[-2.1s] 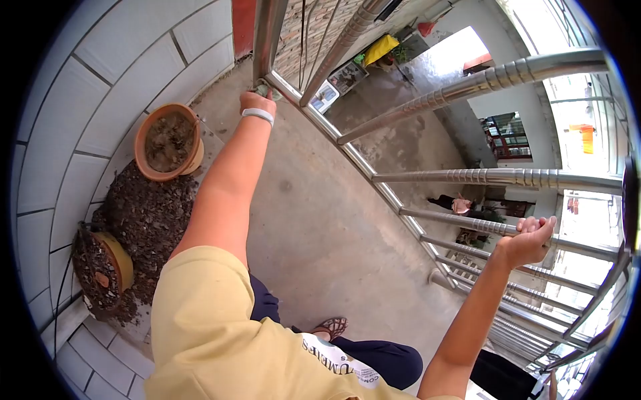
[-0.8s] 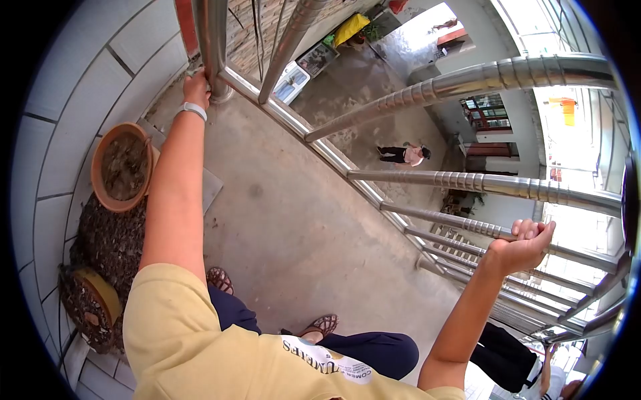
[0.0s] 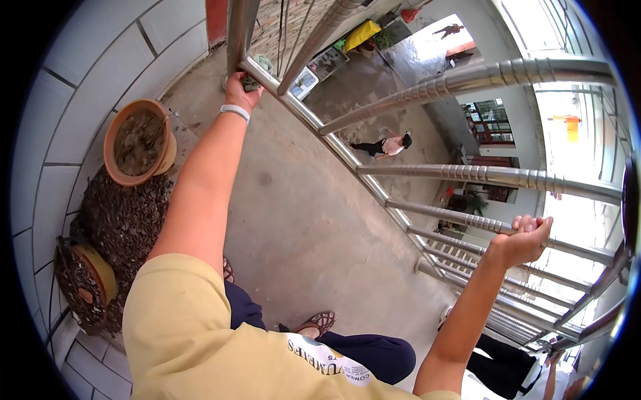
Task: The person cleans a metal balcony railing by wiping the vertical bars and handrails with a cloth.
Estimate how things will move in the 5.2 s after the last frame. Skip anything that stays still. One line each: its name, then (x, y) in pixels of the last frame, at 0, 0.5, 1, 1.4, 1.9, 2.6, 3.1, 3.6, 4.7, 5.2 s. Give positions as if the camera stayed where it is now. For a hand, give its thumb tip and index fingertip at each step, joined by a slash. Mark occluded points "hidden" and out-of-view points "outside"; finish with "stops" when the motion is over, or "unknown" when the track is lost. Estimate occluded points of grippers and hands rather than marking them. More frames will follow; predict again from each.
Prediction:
pale green cloth: (253, 76) (245, 83) (220, 81) (259, 58) (261, 39) (257, 58) (209, 21) (224, 60) (231, 79) (252, 78)
left hand: (243, 70)/(247, 64) (239, 73)/(239, 69) (205, 80)/(207, 79) (258, 62)/(257, 53) (270, 59)/(267, 58) (254, 74)/(264, 64) (199, 17)/(199, 12) (225, 51)/(221, 52) (218, 69)/(222, 67) (242, 71)/(248, 70)

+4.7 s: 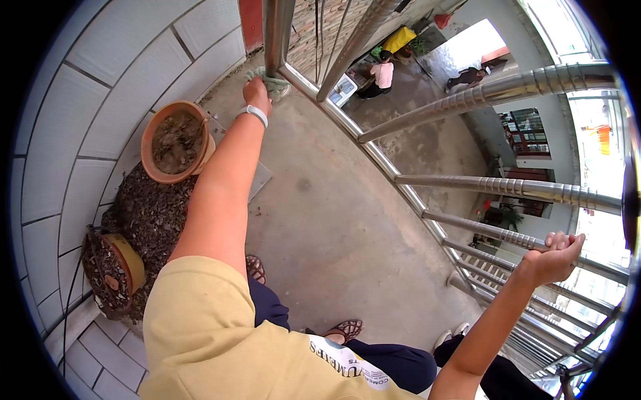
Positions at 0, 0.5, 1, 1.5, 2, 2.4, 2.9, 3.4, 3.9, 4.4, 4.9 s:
pale green cloth: (269, 84) (291, 84) (283, 88) (281, 87) (279, 86) (278, 87) (268, 84) (263, 84) (290, 110) (286, 87) (246, 65)
left hand: (257, 75)/(260, 73) (281, 77)/(287, 76) (287, 87)/(284, 84) (272, 75)/(278, 67) (272, 76)/(278, 67) (267, 79)/(273, 71) (253, 78)/(260, 69) (239, 79)/(251, 72) (290, 95)/(294, 96) (279, 73)/(286, 66) (235, 62)/(236, 61)

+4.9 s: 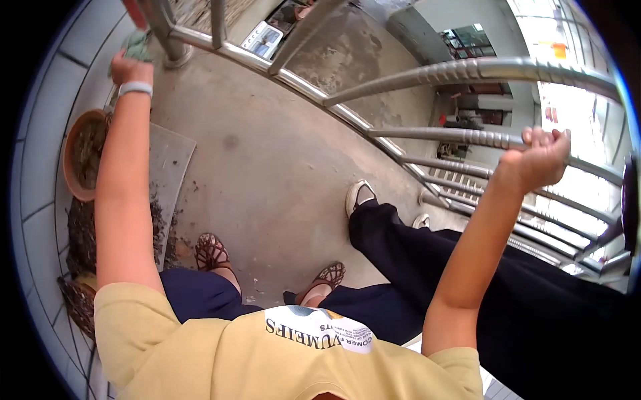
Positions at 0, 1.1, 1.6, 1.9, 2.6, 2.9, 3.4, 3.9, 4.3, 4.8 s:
pale green cloth: (137, 47) (178, 67) (189, 57) (183, 57) (184, 48) (170, 59) (378, 179) (436, 206) (416, 231) (435, 202)
left hand: (126, 49)/(127, 47) (168, 55)/(171, 57) (178, 47)/(182, 40) (172, 47)/(180, 36) (170, 46)/(175, 39) (157, 61)/(163, 57) (385, 154)/(391, 159) (444, 181)/(427, 172) (518, 160)/(517, 135) (521, 147)/(506, 151)
right hand: (566, 127)/(556, 133) (569, 128)/(556, 133) (568, 127)/(555, 132) (568, 127)/(554, 132) (567, 128)/(554, 133) (569, 130)/(556, 126) (484, 186)/(513, 166) (439, 212)/(436, 197) (425, 231)/(422, 224) (442, 202)/(449, 200)

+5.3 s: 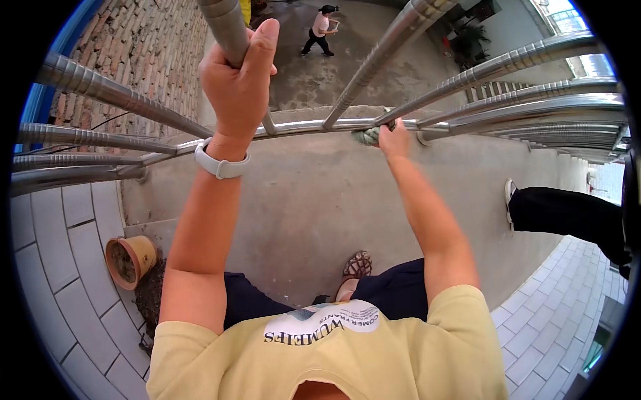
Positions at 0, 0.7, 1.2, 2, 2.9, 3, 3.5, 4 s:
pale green cloth: (371, 135) (432, 146) (392, 131) (348, 126) (319, 159) (303, 185) hidden hidden
left hand: (271, 23)/(262, 59) (275, 25)/(267, 55) (273, 27)/(267, 43) (277, 34)/(266, 48) (271, 37)/(258, 51) (274, 37)/(262, 50) (273, 37)/(256, 48) (263, 47)/(250, 55)
right hand: (385, 121)/(393, 112) (447, 145)/(440, 141) (404, 120)/(399, 110) (349, 121)/(367, 100) (323, 147)/(325, 131) (307, 173)/(305, 162) (293, 148)/(301, 115) (294, 138)/(295, 120)

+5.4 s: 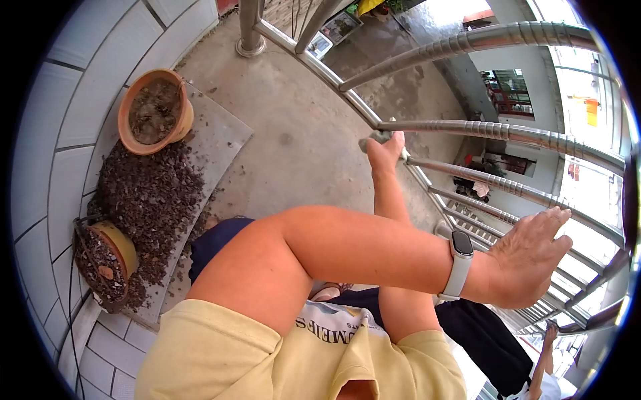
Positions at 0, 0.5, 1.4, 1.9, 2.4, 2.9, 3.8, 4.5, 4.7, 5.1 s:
pale green cloth: (377, 140) (393, 158) (363, 112) (365, 106) (326, 111) (309, 64) hidden (440, 266) (445, 248) (437, 237)
left hand: (544, 266)/(565, 237) (544, 264)/(556, 241) (551, 255)/(564, 232) (564, 251)/(570, 246) (585, 249)/(595, 239) (575, 190)/(580, 189) (570, 170)/(578, 163) (576, 195)/(593, 174) (549, 265)/(563, 262) (548, 260)/(544, 259)
right hand: (375, 132)/(392, 119) (393, 161)/(406, 147) (349, 98)/(354, 91) (362, 115)/(365, 100) (329, 111)/(343, 80) (301, 70)/(318, 46) (395, 202)/(400, 185) (452, 262)/(448, 260) (458, 249)/(453, 245) (443, 241)/(445, 235)

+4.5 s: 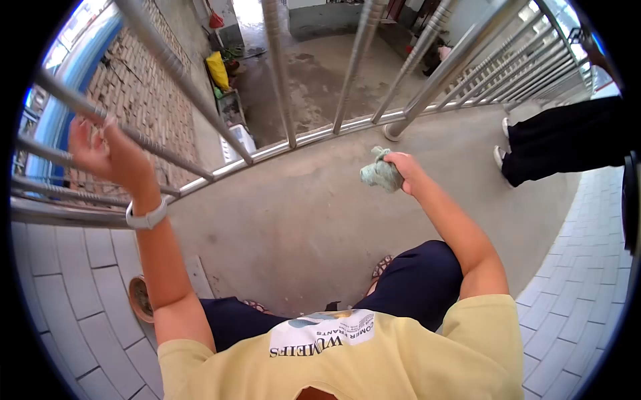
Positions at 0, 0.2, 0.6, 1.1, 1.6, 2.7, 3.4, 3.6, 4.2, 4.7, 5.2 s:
pale green cloth: (382, 172) (375, 152) (374, 150) (399, 136) (386, 117) (396, 116) (467, 132) (423, 121) (412, 127) (407, 110) (411, 131)
left hand: (108, 113)/(85, 117) (217, 71)/(208, 41) (392, 5)/(387, 12) (383, 3)/(384, 16) (385, 3)/(382, 21) (391, 10)/(386, 27) (391, 6)/(390, 24) (384, 5)/(384, 22) (386, 5)/(384, 27) (385, 5)/(383, 28) (391, 7)/(391, 31)
right hand: (385, 155)/(381, 158) (387, 135)/(383, 138) (388, 143)/(381, 137) (411, 130)/(403, 128) (398, 108)/(397, 118) (404, 105)/(401, 106) (463, 124)/(466, 129) (426, 119)/(419, 120) (415, 124)/(415, 125) (415, 112)/(407, 110) (413, 129)/(406, 133)

